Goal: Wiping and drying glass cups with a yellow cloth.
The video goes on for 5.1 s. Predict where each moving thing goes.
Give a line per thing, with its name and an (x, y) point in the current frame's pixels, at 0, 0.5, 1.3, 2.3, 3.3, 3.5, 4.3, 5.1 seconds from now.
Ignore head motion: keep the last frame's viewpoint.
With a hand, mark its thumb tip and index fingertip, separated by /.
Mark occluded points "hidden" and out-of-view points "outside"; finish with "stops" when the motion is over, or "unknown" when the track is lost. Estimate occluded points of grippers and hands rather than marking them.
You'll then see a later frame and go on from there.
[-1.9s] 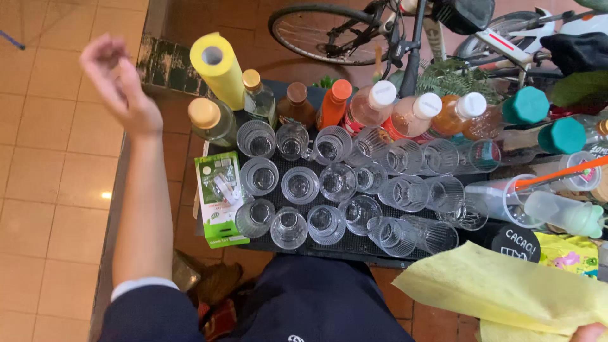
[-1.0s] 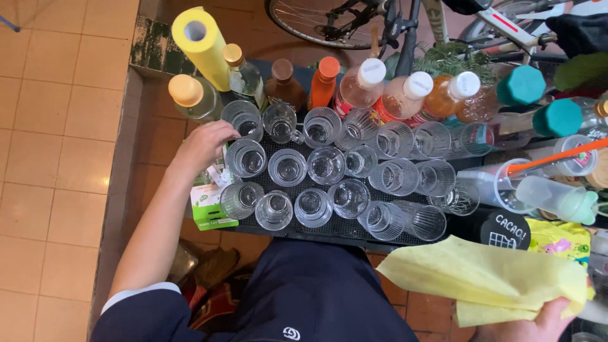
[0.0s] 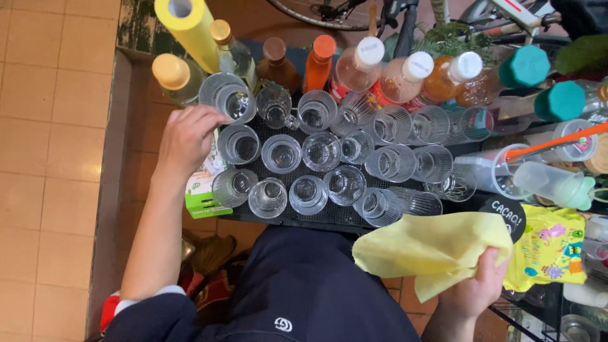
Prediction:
yellow cloth: (439, 247) (396, 241) (409, 246) (408, 258) (376, 255) (390, 237) (436, 256) (384, 246)
tall ribbed glass cup: (229, 99) (279, 151) (403, 235) (429, 271) (397, 260) (421, 250) (513, 270) (460, 253)
left hand: (215, 121)/(226, 120) (225, 176)/(246, 177) (364, 280)/(369, 197) (385, 235)/(400, 220) (351, 274)/(377, 219) (376, 249)/(385, 202) (389, 236)/(404, 192) (345, 240)/(359, 189)
right hand: (495, 250)/(491, 230) (417, 252)/(423, 223) (409, 278)/(435, 205) (390, 296)/(368, 268) (392, 250)/(383, 230) (409, 230)/(398, 210) (435, 254)/(430, 246) (391, 234)/(383, 216)

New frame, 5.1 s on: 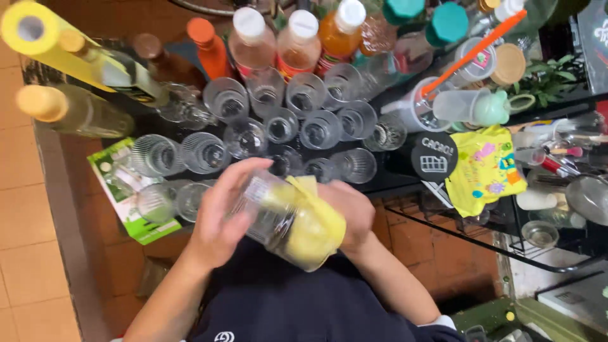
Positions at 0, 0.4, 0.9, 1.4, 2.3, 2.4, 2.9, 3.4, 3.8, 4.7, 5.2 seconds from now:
yellow cloth: (309, 223) (285, 219) (277, 205) (289, 195) (297, 176) (272, 200) (288, 184) (276, 206) (276, 170) (279, 200) (316, 202)
tall ribbed glass cup: (287, 219) (253, 223) (255, 215) (264, 188) (249, 178) (226, 162) (238, 195) (225, 188) (241, 187) (264, 191) (296, 192)
left hand: (245, 230)/(269, 173) (208, 229)/(245, 176) (220, 252)/(236, 185) (229, 194)/(265, 153) (278, 209)/(258, 144) (254, 200)/(246, 139) (226, 220)/(243, 159) (178, 170)/(222, 134) (184, 168)/(242, 151) (254, 203)/(250, 135) (277, 215)/(276, 134)
right hand: (312, 209)/(303, 194) (278, 198)/(274, 185) (273, 209)/(274, 186) (282, 198)/(284, 168) (271, 199)/(263, 135) (264, 207)/(257, 156) (267, 218)/(263, 146) (257, 218)/(259, 160) (265, 188)/(264, 149) (269, 237)/(245, 211) (311, 246)/(299, 226)

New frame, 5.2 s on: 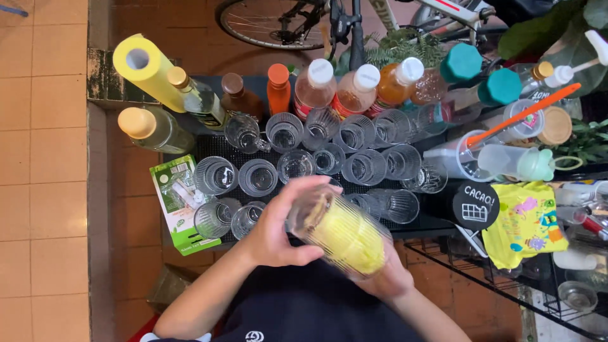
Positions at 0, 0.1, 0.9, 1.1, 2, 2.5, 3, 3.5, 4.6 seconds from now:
yellow cloth: (349, 237) (346, 234) (339, 232) (338, 231) (329, 225) (337, 236) (334, 249) (330, 232) (331, 182)
tall ribbed glass cup: (339, 231) (340, 227) (340, 229) (336, 224) (327, 221) (331, 231) (332, 244) (328, 230) (301, 225)
left hand: (320, 251)/(323, 175) (325, 258)/(334, 183) (327, 251)/(328, 200) (314, 212)/(326, 183) (310, 215)/(322, 184) (323, 251)/(323, 203) (313, 270)/(328, 224) (308, 257)/(311, 198) (294, 238)/(302, 176)
right hand: (341, 281)/(331, 260) (339, 275)/(330, 254) (356, 235)/(336, 218) (313, 254)/(314, 231) (312, 251)/(311, 242) (332, 268)/(328, 249) (331, 273)/(327, 244) (339, 257)/(324, 232) (336, 238)/(315, 204)

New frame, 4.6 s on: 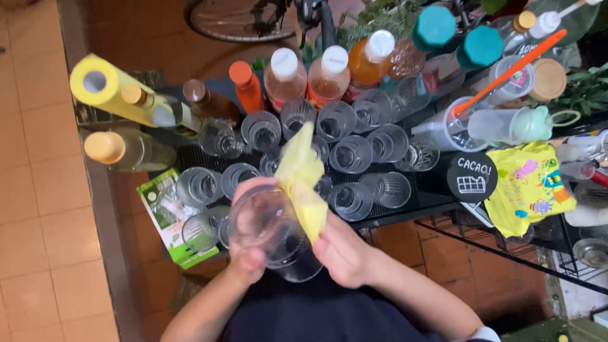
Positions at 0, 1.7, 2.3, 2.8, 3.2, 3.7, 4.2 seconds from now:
yellow cloth: (304, 181) (292, 196) (288, 166) (237, 194) (249, 200) (261, 218) (284, 196)
tall ribbed glass cup: (274, 231) (270, 192) (261, 214) (255, 227) (259, 237) (259, 231) (259, 222)
left hand: (262, 247)/(273, 177) (285, 255)/(275, 186) (255, 246)/(268, 187) (295, 239)/(254, 194) (285, 248)/(260, 201) (274, 238)/(267, 180) (261, 249)/(287, 172)
right hand: (314, 238)/(290, 205) (312, 256)/(295, 202) (308, 214)/(295, 184) (270, 253)/(239, 210) (274, 261)/(254, 233) (291, 284)/(268, 256) (312, 207)/(305, 164)

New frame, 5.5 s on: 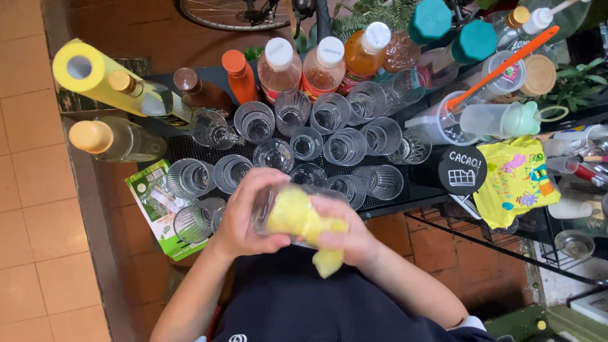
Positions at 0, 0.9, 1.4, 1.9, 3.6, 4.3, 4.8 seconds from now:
yellow cloth: (306, 222) (386, 201) (331, 173) (316, 208) (284, 246) (312, 226) (313, 237)
tall ribbed glass cup: (296, 216) (317, 213) (299, 215) (266, 199) (279, 202) (304, 235) (307, 224)
left hand: (294, 241)/(284, 173) (282, 220)/(299, 198) (290, 237)/(298, 176) (271, 219)/(280, 184) (307, 203)/(291, 174) (324, 257)/(303, 195) (315, 220)/(321, 191)
right hand: (304, 243)/(295, 205) (384, 256)/(391, 198) (326, 250)/(341, 187) (329, 161)/(307, 189) (291, 263)/(276, 260) (327, 239)/(319, 239) (315, 251)/(287, 223)

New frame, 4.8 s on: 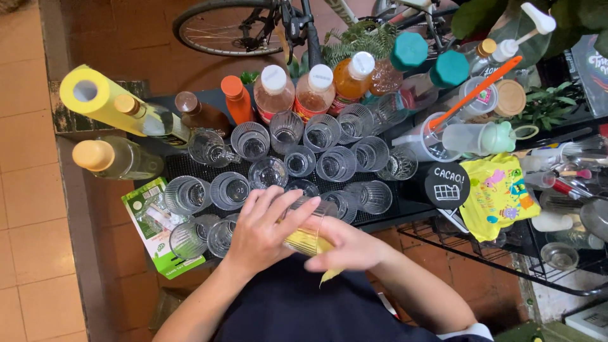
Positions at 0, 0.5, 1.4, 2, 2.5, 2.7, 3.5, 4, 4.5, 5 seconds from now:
yellow cloth: (310, 245) (322, 208) (312, 234) (293, 276) (286, 242) (280, 255) (258, 204) (286, 234) (322, 235) (307, 233)
tall ribbed glass cup: (304, 233) (291, 213) (311, 200) (267, 209) (258, 190) (266, 209) (208, 194) (246, 221) (284, 247) (286, 222)
left hand: (312, 228)/(317, 200) (262, 229)/(272, 172) (281, 230)/(289, 191) (285, 270)/(283, 197) (216, 185)/(281, 179) (216, 212)/(267, 200) (198, 214)/(240, 183) (283, 235)/(269, 199) (304, 258)/(296, 203) (295, 244)/(279, 186)
right hand: (312, 259)/(285, 232) (294, 244)/(280, 228) (289, 261)/(269, 256) (301, 256)/(300, 234) (280, 241)/(281, 198) (278, 279)/(256, 265) (251, 250)/(242, 230) (291, 242)/(270, 234) (323, 270)/(302, 250) (331, 235)/(321, 225)

